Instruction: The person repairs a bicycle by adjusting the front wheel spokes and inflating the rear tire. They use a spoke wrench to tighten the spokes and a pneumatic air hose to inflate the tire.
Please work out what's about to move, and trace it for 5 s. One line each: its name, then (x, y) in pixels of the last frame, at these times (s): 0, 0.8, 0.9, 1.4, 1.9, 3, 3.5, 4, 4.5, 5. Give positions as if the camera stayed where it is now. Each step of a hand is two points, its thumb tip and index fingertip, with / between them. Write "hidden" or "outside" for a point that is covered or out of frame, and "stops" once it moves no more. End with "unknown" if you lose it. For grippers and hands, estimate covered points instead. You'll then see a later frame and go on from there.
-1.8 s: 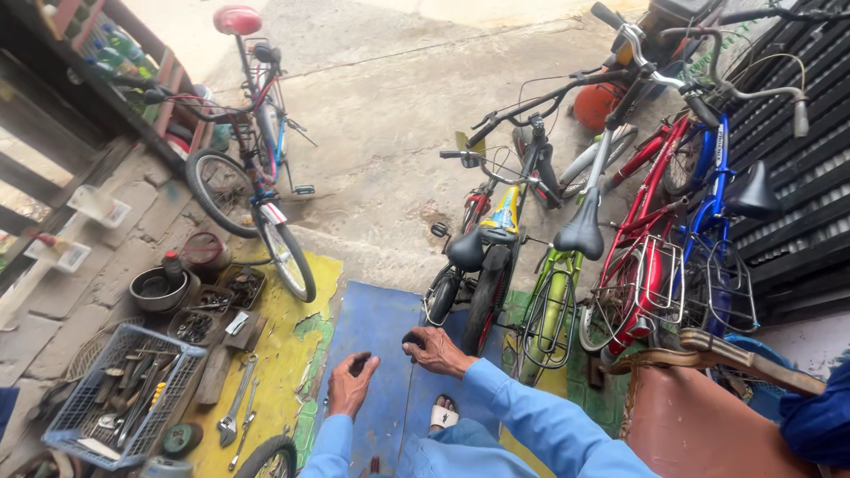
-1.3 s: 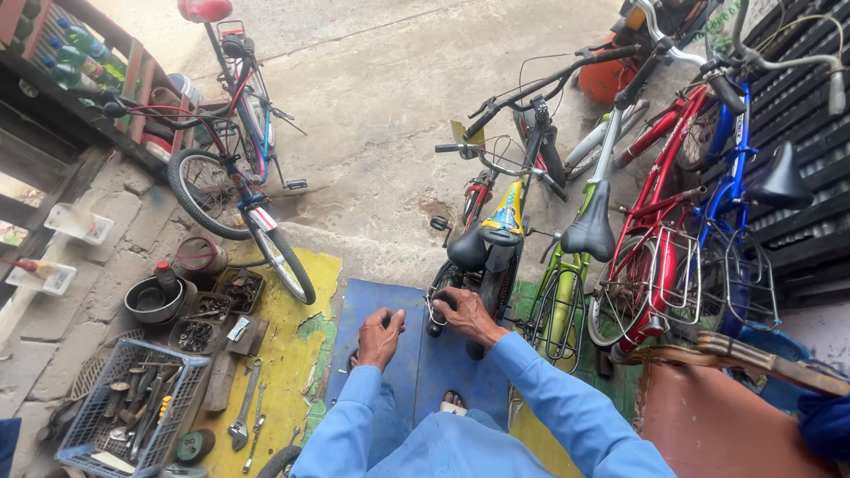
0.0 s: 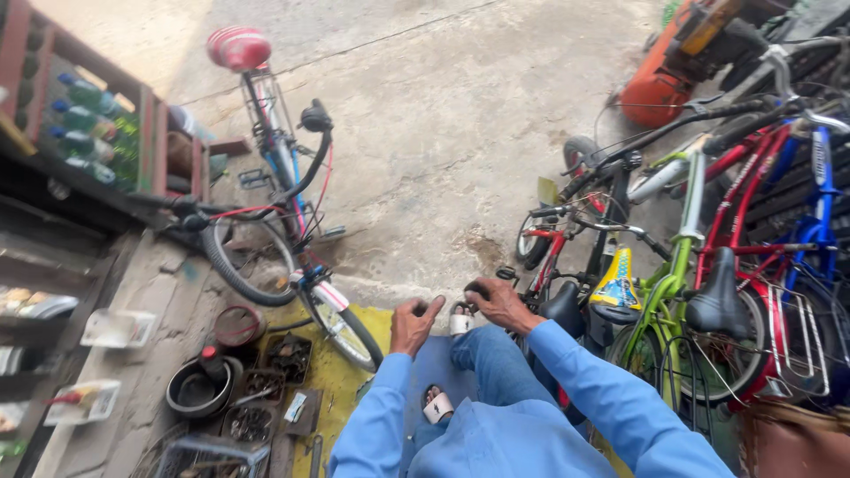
left hand: (442, 299)/(429, 314) (489, 142)/(471, 156) (496, 127)/(477, 140) (514, 60)/(495, 72) (519, 3)/(502, 13) outside outside outside outside outside
right hand: (468, 295)/(467, 295) (501, 165)/(502, 169) (511, 146)/(511, 151) (536, 63)/(534, 71) (548, 33)/(546, 41) outside outside outside outside outside

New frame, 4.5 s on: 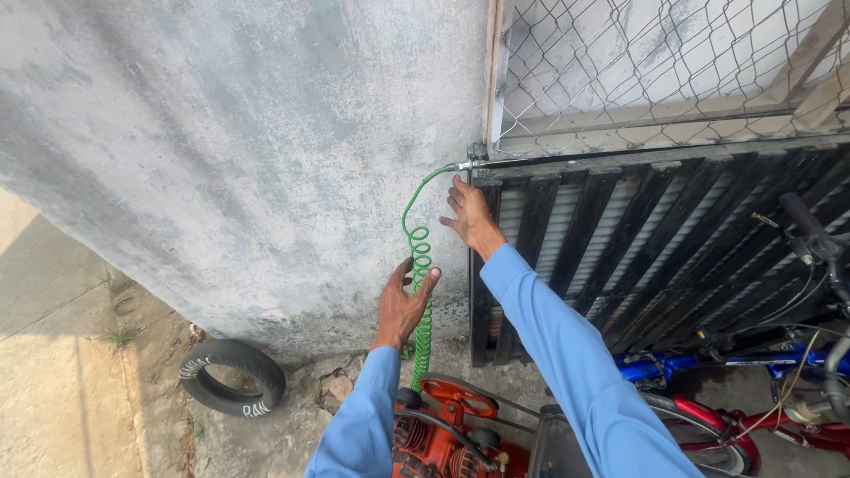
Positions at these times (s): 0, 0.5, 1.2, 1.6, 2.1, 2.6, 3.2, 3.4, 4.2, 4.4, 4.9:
green coiled air hose with metal nozzle: (420, 248) (433, 250) (349, 295) (266, 388) outside outside outside outside outside outside outside
left hand: (438, 274)/(408, 260) (393, 241)/(380, 233) (303, 262)/(309, 265) (241, 369)/(230, 367) outside (393, 458)/(388, 428) (404, 466)/(390, 453) (406, 459)/(389, 455) outside outside outside
right hand: (458, 177)/(458, 181) (457, 162)/(455, 165) (316, 223)/(310, 216) (281, 329)/(279, 329) (341, 452)/(342, 443) outside outside outside outside unknown

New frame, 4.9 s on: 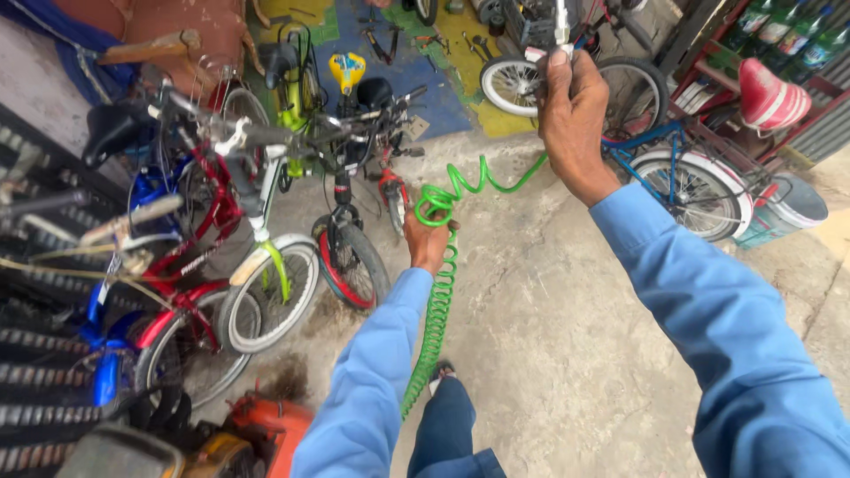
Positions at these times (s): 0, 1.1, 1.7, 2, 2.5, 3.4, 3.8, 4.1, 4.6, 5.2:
green coiled air hose with metal nozzle: (436, 206) outside outside outside outside outside outside outside outside outside
left hand: (447, 213)/(452, 208) outside outside outside outside outside outside outside outside outside
right hand: (558, 56)/(545, 77) outside outside outside outside outside outside outside outside outside

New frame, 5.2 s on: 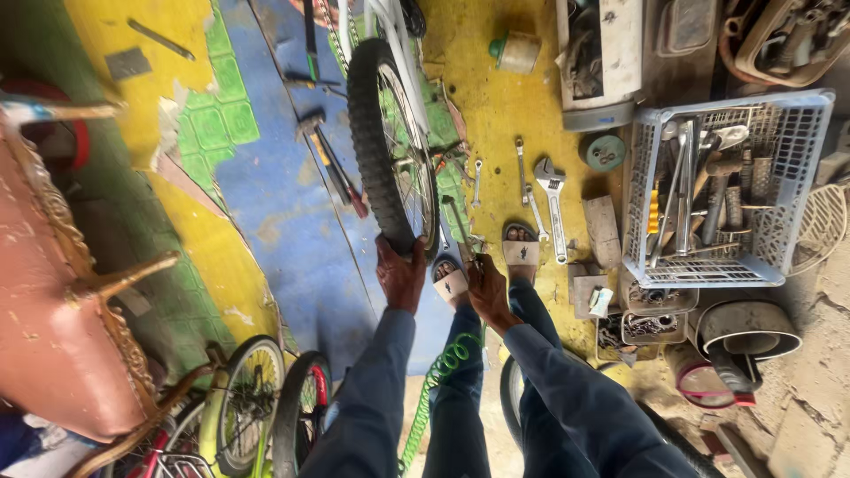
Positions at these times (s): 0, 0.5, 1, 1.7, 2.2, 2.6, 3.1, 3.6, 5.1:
green coiled air hose with metal nozzle: (449, 361) (444, 349) (445, 354) (449, 352) (442, 357) (440, 356) (435, 356) (434, 353) (426, 348)
left hand: (424, 239)/(394, 232) (406, 192)/(358, 177) (431, 246)/(413, 245) (425, 247)/(412, 244) (427, 251)/(407, 251) (428, 249)/(412, 245) (436, 266)/(426, 241) (430, 267)/(422, 248) (421, 256)/(401, 250)
right hand: (471, 265)/(476, 260) (457, 284)/(456, 280) (451, 285)/(451, 280) (456, 290)/(454, 282) (451, 294)/(452, 286) (450, 294)/(450, 288) (453, 287)/(453, 283) (450, 292)/(450, 288) (449, 296)/(451, 288)

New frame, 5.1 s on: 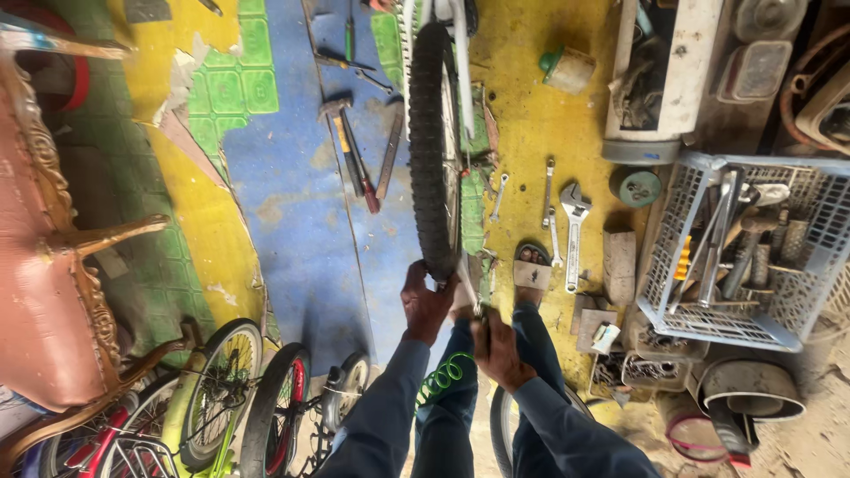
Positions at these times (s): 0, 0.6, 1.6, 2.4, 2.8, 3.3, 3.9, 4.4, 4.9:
green coiled air hose with metal nozzle: (445, 376) (442, 395) outside outside outside outside outside outside outside
white bicycle's rear wheel: (436, 153) (449, 188) stops
left hand: (456, 275)/(435, 266) (434, 263)/(433, 270) (372, 453)/(407, 469) outside outside unknown
right hand: (478, 323)/(480, 314) (467, 325)/(466, 311) (357, 459)/(358, 451) outside outside outside outside unknown

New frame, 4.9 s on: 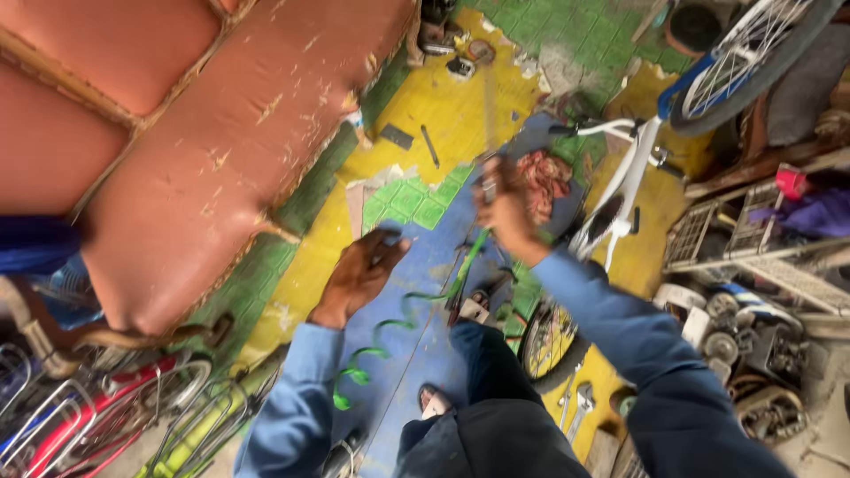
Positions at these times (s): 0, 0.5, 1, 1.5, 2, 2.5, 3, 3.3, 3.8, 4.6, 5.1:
green coiled air hose with metal nozzle: (379, 343) (431, 189) (416, 66) (305, 65) (413, 17) outside (707, 15) (704, 31) (718, 35) (733, 25) (720, 38)
white bicycle's front wheel: (750, 60) (750, 60) (750, 60) (750, 60) (750, 60) (750, 60) (750, 60) (750, 60) (750, 60) (734, 55) (736, 51)
left hand: (402, 251)/(394, 243) (455, 41)/(455, 52) outside outside outside outside outside outside outside (730, 12)/(741, 20) (739, 10)/(738, 18)
right hand: (495, 163)/(486, 173) (453, 84)/(448, 93) (422, 29)/(416, 26) outside outside/(445, 4) outside outside outside outside (734, 4)/(750, 8) (721, 15)/(730, 22)

